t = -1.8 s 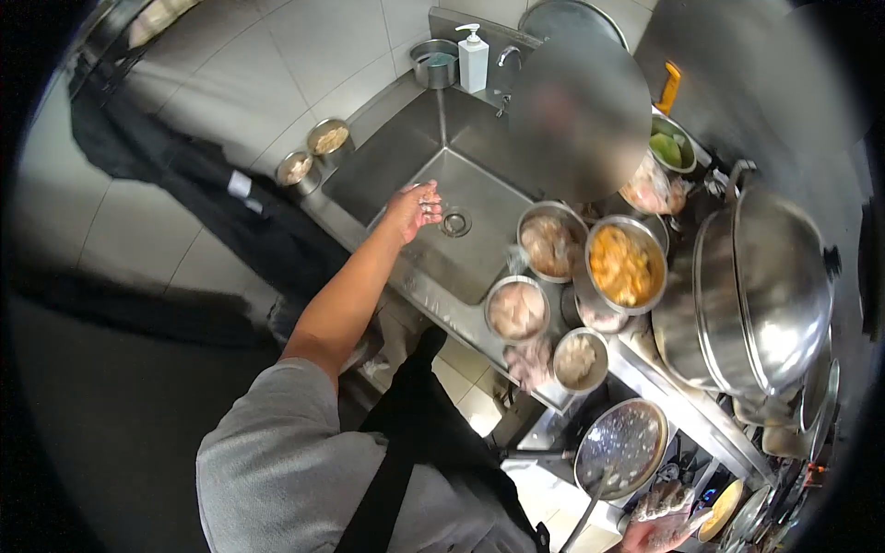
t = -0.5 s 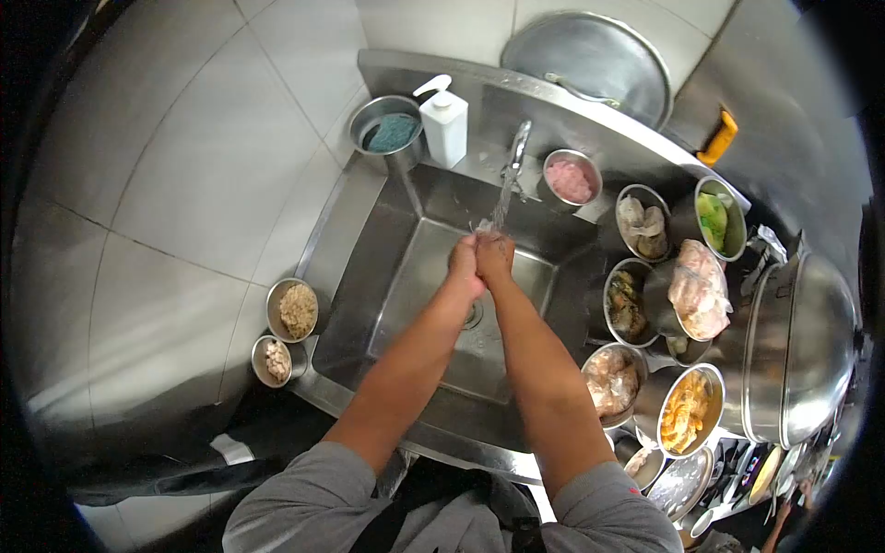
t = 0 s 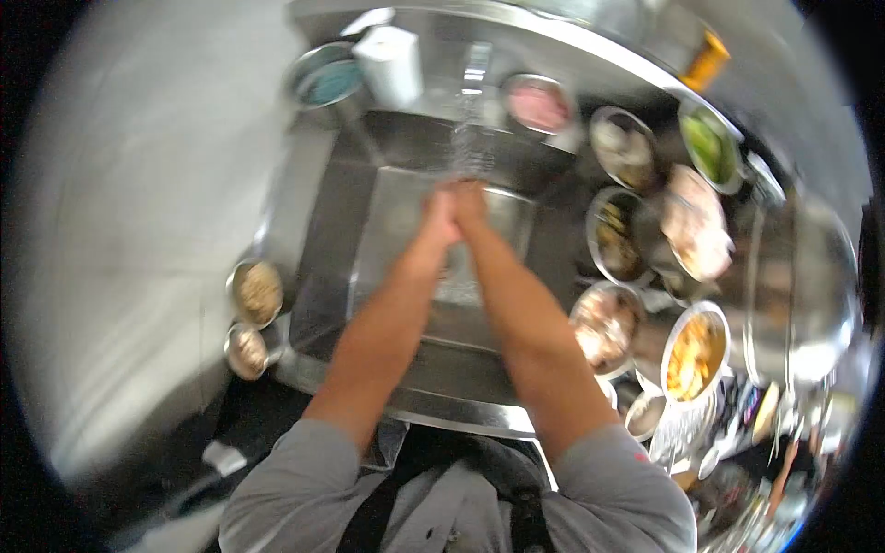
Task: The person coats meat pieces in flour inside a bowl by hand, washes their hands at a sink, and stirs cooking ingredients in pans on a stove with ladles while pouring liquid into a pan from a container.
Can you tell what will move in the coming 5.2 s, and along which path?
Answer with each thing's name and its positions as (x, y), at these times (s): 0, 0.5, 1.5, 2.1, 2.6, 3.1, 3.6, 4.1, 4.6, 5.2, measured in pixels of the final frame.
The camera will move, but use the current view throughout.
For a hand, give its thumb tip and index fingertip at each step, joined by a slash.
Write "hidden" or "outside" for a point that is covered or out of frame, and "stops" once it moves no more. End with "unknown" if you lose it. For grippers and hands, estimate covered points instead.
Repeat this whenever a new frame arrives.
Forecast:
chrome faucet handle: (475, 114) (475, 114) (475, 114) (475, 114) (458, 106) (460, 110) (470, 106) hidden hidden hidden
left hand: (454, 178)/(471, 180) (432, 174)/(447, 171) (459, 158)/(477, 165) (445, 172)/(446, 187) (467, 119)/(454, 103) (444, 129)/(453, 94) (386, 166)/(375, 175) (367, 317)/(349, 314) (423, 423)/(361, 425) (496, 484)/(471, 487)
right hand: (443, 191)/(446, 188) (448, 177)/(440, 182) (437, 176)/(434, 171) (472, 210)/(478, 211) (489, 389)/(485, 364) (604, 539)/(601, 538) (572, 543)/(567, 552) (617, 522)/(614, 521) (626, 509)/(623, 512) (610, 527)/(607, 529)

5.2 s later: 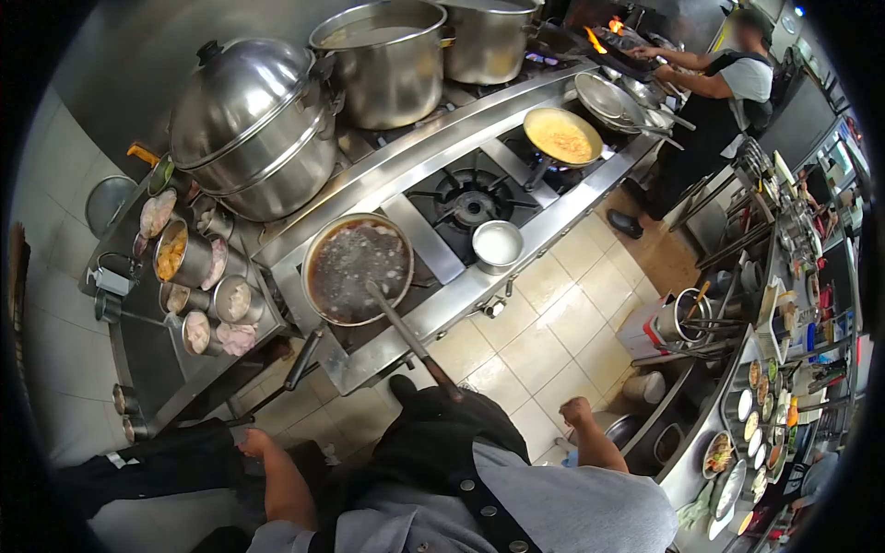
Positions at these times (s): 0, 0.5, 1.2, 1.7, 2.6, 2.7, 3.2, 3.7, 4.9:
long steel ladle with dark handle: (411, 339) (411, 339) (414, 311) (434, 277) (432, 275) (444, 222) outside outside (445, 42)
left hand: (245, 430)/(241, 443) (384, 459)/(383, 460) (454, 465)/(453, 465) (447, 491)/(449, 489) (436, 486)/(437, 484) (435, 487)/(436, 485) (475, 457)/(474, 456) (489, 446)/(490, 446) (510, 462)/(509, 460)
right hand: (555, 411)/(558, 414) (547, 341)/(549, 346) (437, 342)/(437, 345) (479, 332)/(478, 327) (505, 326)/(490, 324) (531, 273)/(512, 273) (549, 10)/(546, 12) outside (496, 81)/(491, 72)

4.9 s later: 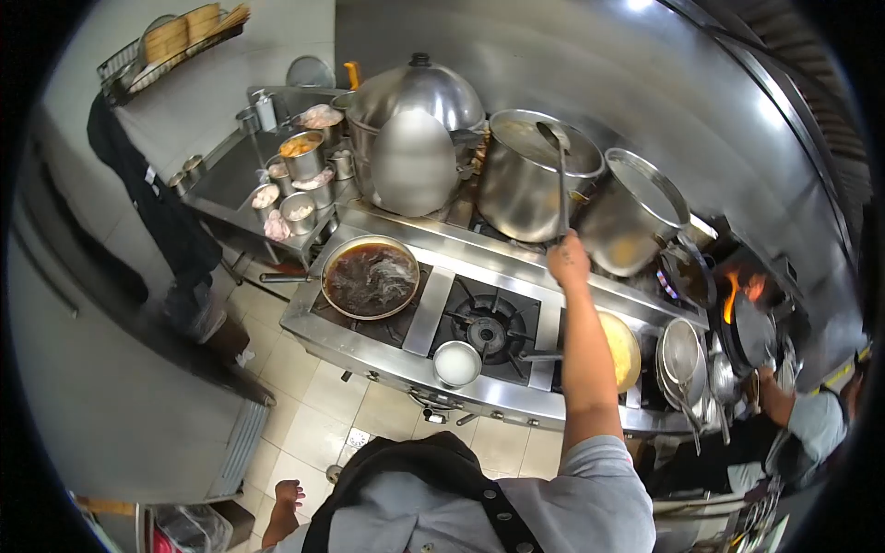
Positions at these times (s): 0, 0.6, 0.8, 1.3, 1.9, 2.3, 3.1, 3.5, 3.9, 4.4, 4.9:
long steel ladle with dark handle: (563, 191) (637, 357) (638, 410) (634, 407) (635, 418) (633, 408) (619, 401) (633, 405) (630, 410) (631, 416) (634, 397)
left hand: (298, 483)/(301, 483) (289, 481)/(292, 482) (337, 453)/(339, 454) (556, 391)/(551, 381) (538, 367)/(532, 349) (549, 404)/(542, 398) (564, 428)/(553, 424) (563, 426)/(553, 426) (565, 426)/(556, 426) (563, 428)/(555, 425) (555, 422)/(549, 419)
right hand: (556, 247)/(564, 238) (607, 408)/(610, 392) (613, 458)/(612, 455) (627, 451)/(627, 449) (641, 485)/(648, 465) (633, 470)/(639, 453) (612, 459)/(619, 443) (621, 448)/(621, 442) (620, 468)/(624, 450) (626, 484)/(636, 463) (629, 461)/(639, 440)

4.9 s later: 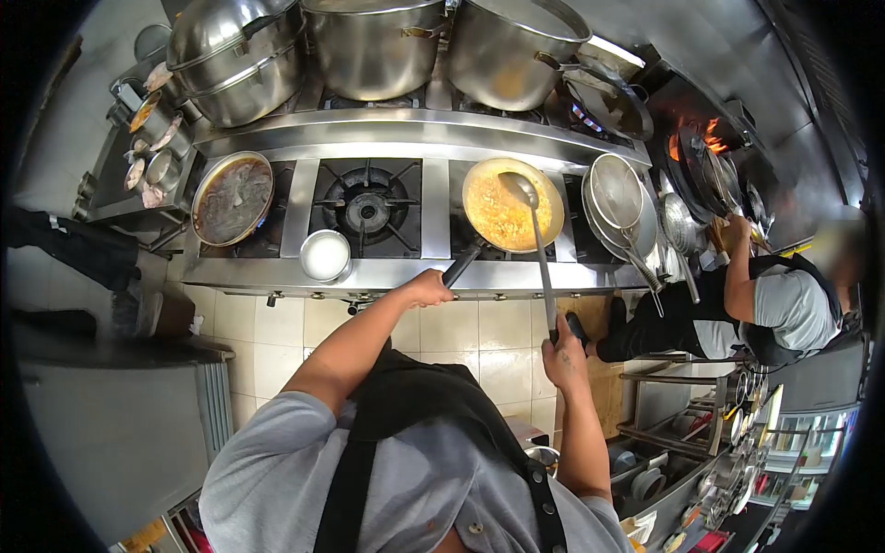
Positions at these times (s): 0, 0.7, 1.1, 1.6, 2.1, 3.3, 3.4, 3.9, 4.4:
long steel ladle with dark handle: (541, 254) (549, 250) (559, 245) (611, 184) (574, 40) (635, 185) (603, 224) (551, 296) (528, 288)
left hand: (449, 298)/(442, 295) (451, 293)/(437, 289) (449, 302)/(436, 290) (396, 311)/(390, 299) (298, 397)/(296, 396) (327, 424)/(330, 427) (326, 423)/(329, 426) (300, 410)/(305, 413) (273, 411)/(276, 413)
right hand: (550, 341)/(560, 312) (542, 332)/(556, 309) (549, 342)/(561, 320) (610, 296)/(604, 263) (577, 61)/(574, 65) (698, 227)/(665, 220) (661, 266)/(632, 261) (545, 377)/(545, 356) (514, 356)/(522, 337)

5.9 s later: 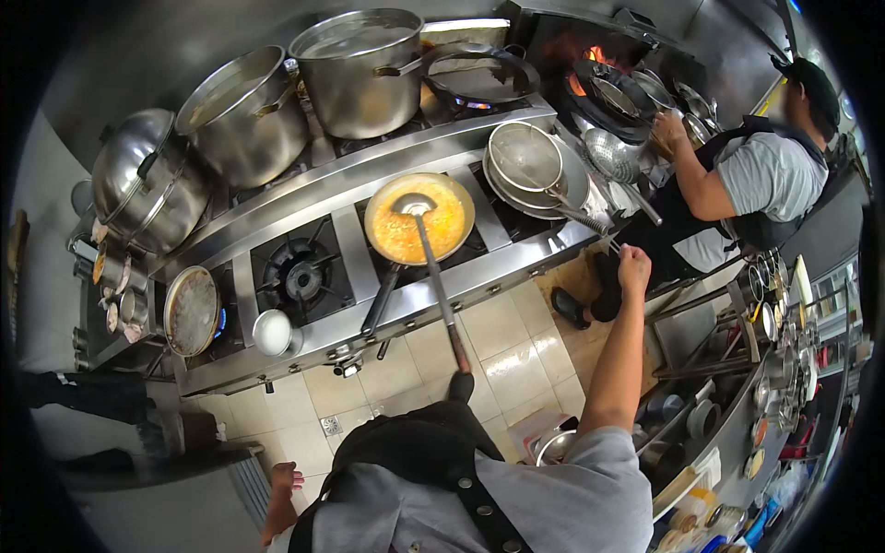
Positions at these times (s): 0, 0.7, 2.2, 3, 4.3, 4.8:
long steel serving spoon: hidden hidden (495, 222) (457, 179) (326, 360) (262, 407)
fine mesh strainer with wire handle: (526, 156) (526, 156) (526, 156) (549, 135) (525, 168) (518, 175)
left hand: (292, 463)/(295, 464) (338, 474)/(337, 475) (498, 290)/(501, 284) (501, 251)/(506, 259) (382, 411)/(386, 407) (307, 443)/(313, 432)
right hand: (623, 246)/(623, 252) (592, 222)/(590, 224) (496, 311)/(492, 302) (637, 223)/(633, 221) (618, 239)/(620, 232) (341, 443)/(333, 428)

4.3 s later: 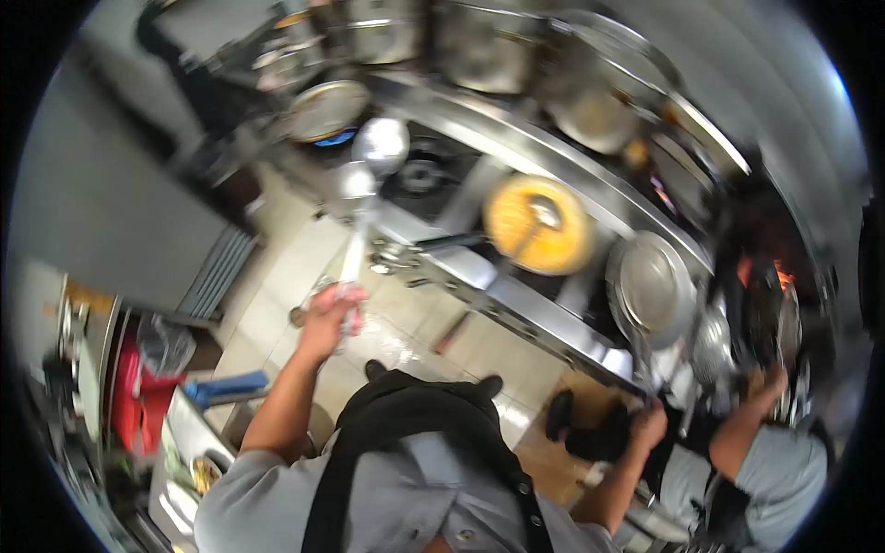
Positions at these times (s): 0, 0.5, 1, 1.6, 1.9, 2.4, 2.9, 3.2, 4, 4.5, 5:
long steel serving spoon: (362, 224) (289, 204) (275, 137) (257, 57) (239, 27) (269, 27) (277, 22) (266, 28) (280, 17) (288, 20) hidden
left hand: (352, 297)/(359, 299) (285, 258)/(298, 257) (265, 181)/(277, 181) (212, 150)/(215, 150) (212, 141)/(214, 143) (221, 185)/(222, 187) (221, 181)/(222, 184) (219, 178)/(220, 181) (217, 173)/(218, 174) (216, 177)/(218, 179) (225, 173)/(226, 178)
right hand: (645, 406)/(653, 403) (303, 283)/(313, 271) (267, 202)/(266, 189) (255, 89)/(257, 86) (239, 48)/(241, 44) (271, 39)/(273, 40) (273, 34)/(273, 35) (269, 33)/(268, 32) (276, 30)/(279, 30) (285, 33)/(287, 35) (235, 74)/(239, 73)

